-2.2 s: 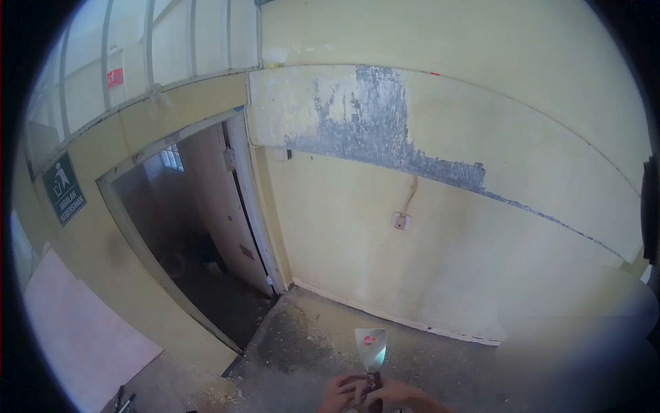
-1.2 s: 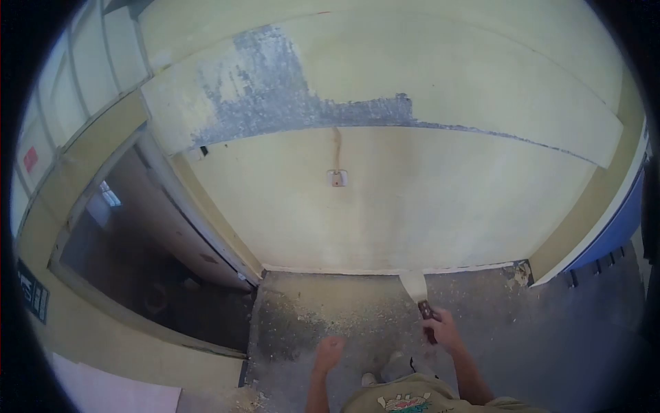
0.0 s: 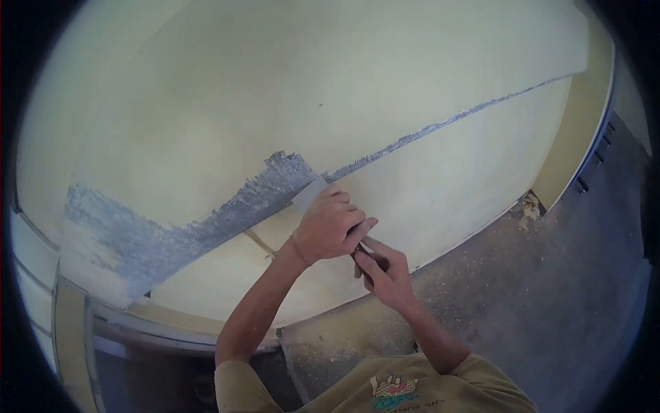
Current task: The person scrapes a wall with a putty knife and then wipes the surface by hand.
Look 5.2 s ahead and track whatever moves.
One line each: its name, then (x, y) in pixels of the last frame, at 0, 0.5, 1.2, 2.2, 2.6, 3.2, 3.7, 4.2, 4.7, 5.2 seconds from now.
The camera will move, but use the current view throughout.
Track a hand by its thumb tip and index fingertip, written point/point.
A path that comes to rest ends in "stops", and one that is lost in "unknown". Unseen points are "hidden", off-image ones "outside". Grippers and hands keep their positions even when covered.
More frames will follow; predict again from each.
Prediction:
putty knife with dark red handle: (313, 198) (308, 197) (309, 194) (307, 193) (310, 196) (304, 195) (304, 192) (300, 196) (307, 192) (299, 187)
left hand: (369, 223)/(353, 227) (354, 234)/(340, 232) (354, 231)/(340, 230) (352, 232)/(338, 230) (352, 233)/(339, 231) (349, 233)/(337, 230) (351, 228)/(338, 225) (343, 235)/(331, 232) (352, 232)/(340, 231) (348, 229)/(333, 228)
right hand: (360, 254)/(354, 236) (347, 253)/(343, 251) (349, 252)/(344, 249) (344, 257)/(341, 256) (348, 255)/(344, 249) (344, 255)/(342, 257) (346, 251)/(343, 251) (336, 258)/(335, 252) (347, 252)/(347, 257) (343, 248)/(342, 252)

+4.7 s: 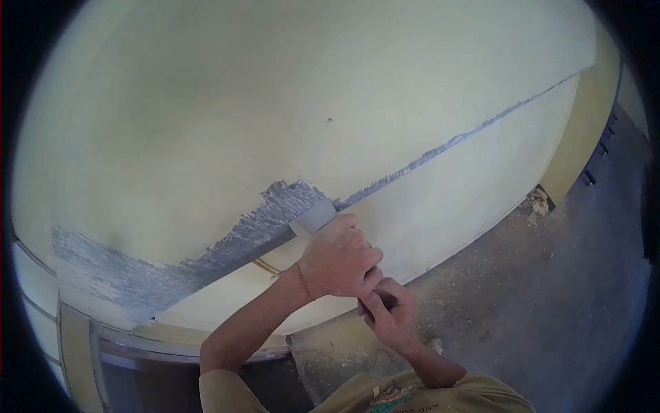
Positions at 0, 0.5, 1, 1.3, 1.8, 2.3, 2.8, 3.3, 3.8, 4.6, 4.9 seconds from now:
putty knife with dark red handle: (315, 221) (305, 216) (303, 213) (325, 224) (319, 225) (322, 223) (320, 223) (325, 221) (314, 218) (316, 221) (316, 225)
left hand: (369, 266)/(355, 265) (366, 265)/(347, 264) (369, 256)/(354, 258) (382, 265)/(367, 265) (375, 266)/(358, 262) (378, 272)/(362, 267) (377, 260)/(363, 260) (381, 266)/(367, 265) (376, 263)/(362, 262) (376, 265)/(363, 260) (372, 267)/(360, 263)
right hand: (364, 289)/(364, 293) (361, 287)/(358, 291) (365, 287)/(365, 291) (380, 289)/(377, 291) (369, 279)/(370, 284) (373, 291)/(373, 296) (371, 284)/(372, 289) (375, 287)/(377, 292) (372, 284)/(373, 291) (370, 287)/(371, 293) (368, 290)/(370, 296)

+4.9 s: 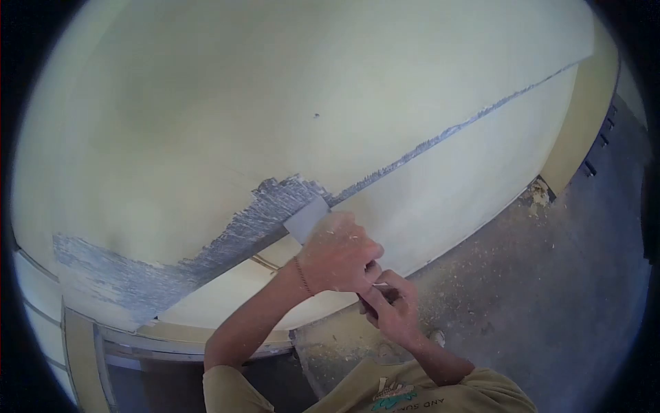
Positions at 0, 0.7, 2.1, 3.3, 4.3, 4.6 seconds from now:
putty knife with dark red handle: (309, 221) (283, 197) (300, 206) (297, 213) (286, 215) (281, 211)
left hand: (367, 262)/(355, 258) (357, 243)/(343, 243) (368, 254)/(353, 252) (368, 254)/(351, 248) (356, 250)/(340, 246) (358, 242)/(342, 241)
right hand: (364, 285)/(366, 291) (350, 269)/(355, 278) (361, 280)/(363, 286) (356, 280)/(361, 286) (349, 279)/(354, 285) (348, 276)/(351, 281)

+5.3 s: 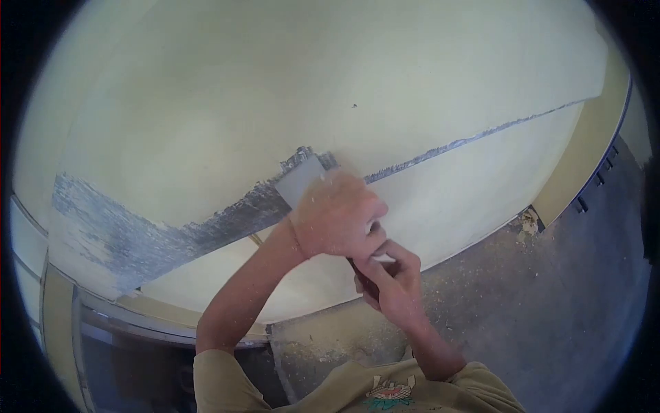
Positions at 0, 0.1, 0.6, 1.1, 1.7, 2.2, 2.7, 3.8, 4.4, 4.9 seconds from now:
putty knife with dark red handle: (301, 182) (293, 176) (312, 183) (306, 180) (296, 170) (388, 300) (421, 302) (397, 279) (367, 237) (351, 218)
left hand: (367, 222)/(353, 216) (364, 218)/(351, 212) (379, 222)/(364, 218) (375, 217)/(360, 211) (375, 215)/(360, 210) (375, 259)/(362, 265) (413, 318)/(420, 316) (400, 302)/(407, 300) (361, 246)/(369, 234) (339, 209)/(352, 218)
right hand: (358, 253)/(360, 260) (355, 252)/(358, 260) (362, 256)/(363, 264) (361, 251)/(362, 260) (358, 248)/(362, 257) (412, 314)/(412, 318) (429, 328)/(429, 318) (395, 277)/(390, 276) (363, 223)/(362, 230) (355, 211)/(353, 226)

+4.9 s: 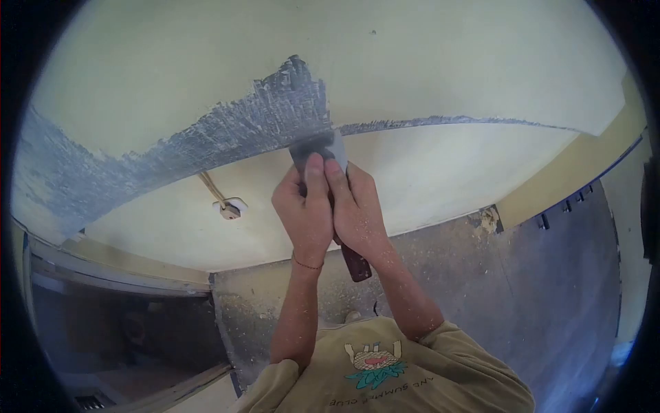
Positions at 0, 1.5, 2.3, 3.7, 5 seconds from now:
putty knife with dark red handle: (325, 170) (312, 223) (310, 141) (309, 128) (308, 117)
left hand: (314, 156)/(326, 171) (286, 188)/(305, 203) (383, 203)/(350, 201) (358, 202)/(346, 198) (360, 191)/(349, 184)
right hand: (333, 163)/(325, 180) (332, 259)/(336, 242) (345, 249)/(349, 212) (349, 237)/(345, 233) (352, 226)/(346, 226)

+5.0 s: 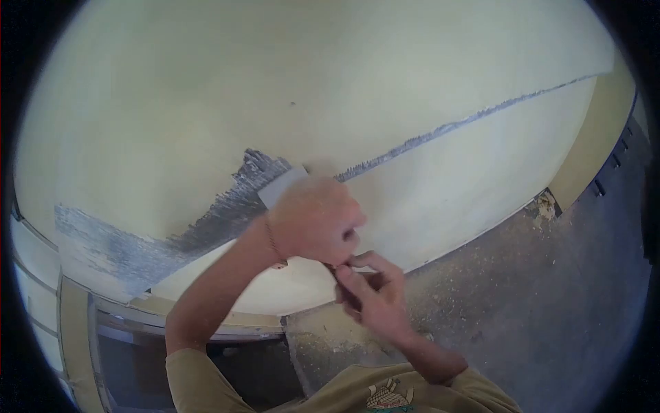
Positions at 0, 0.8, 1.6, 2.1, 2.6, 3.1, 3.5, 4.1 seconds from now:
putty knife with dark red handle: (285, 187) (293, 199) (288, 195) (293, 198) (292, 199) (274, 184) (300, 204) (275, 181)
left hand: (347, 237)/(336, 233) (352, 243)/(342, 236) (353, 240)/(342, 235) (353, 237)/(339, 235) (352, 243)/(342, 240) (343, 227)/(325, 224) (357, 246)/(344, 240) (339, 234)/(328, 227)
right hand: (343, 270)/(341, 269) (354, 271)/(352, 271) (349, 270)/(347, 271) (349, 272)/(348, 273) (345, 279)/(348, 279) (334, 268)/(332, 270) (350, 278)/(351, 282) (330, 271)/(332, 269)

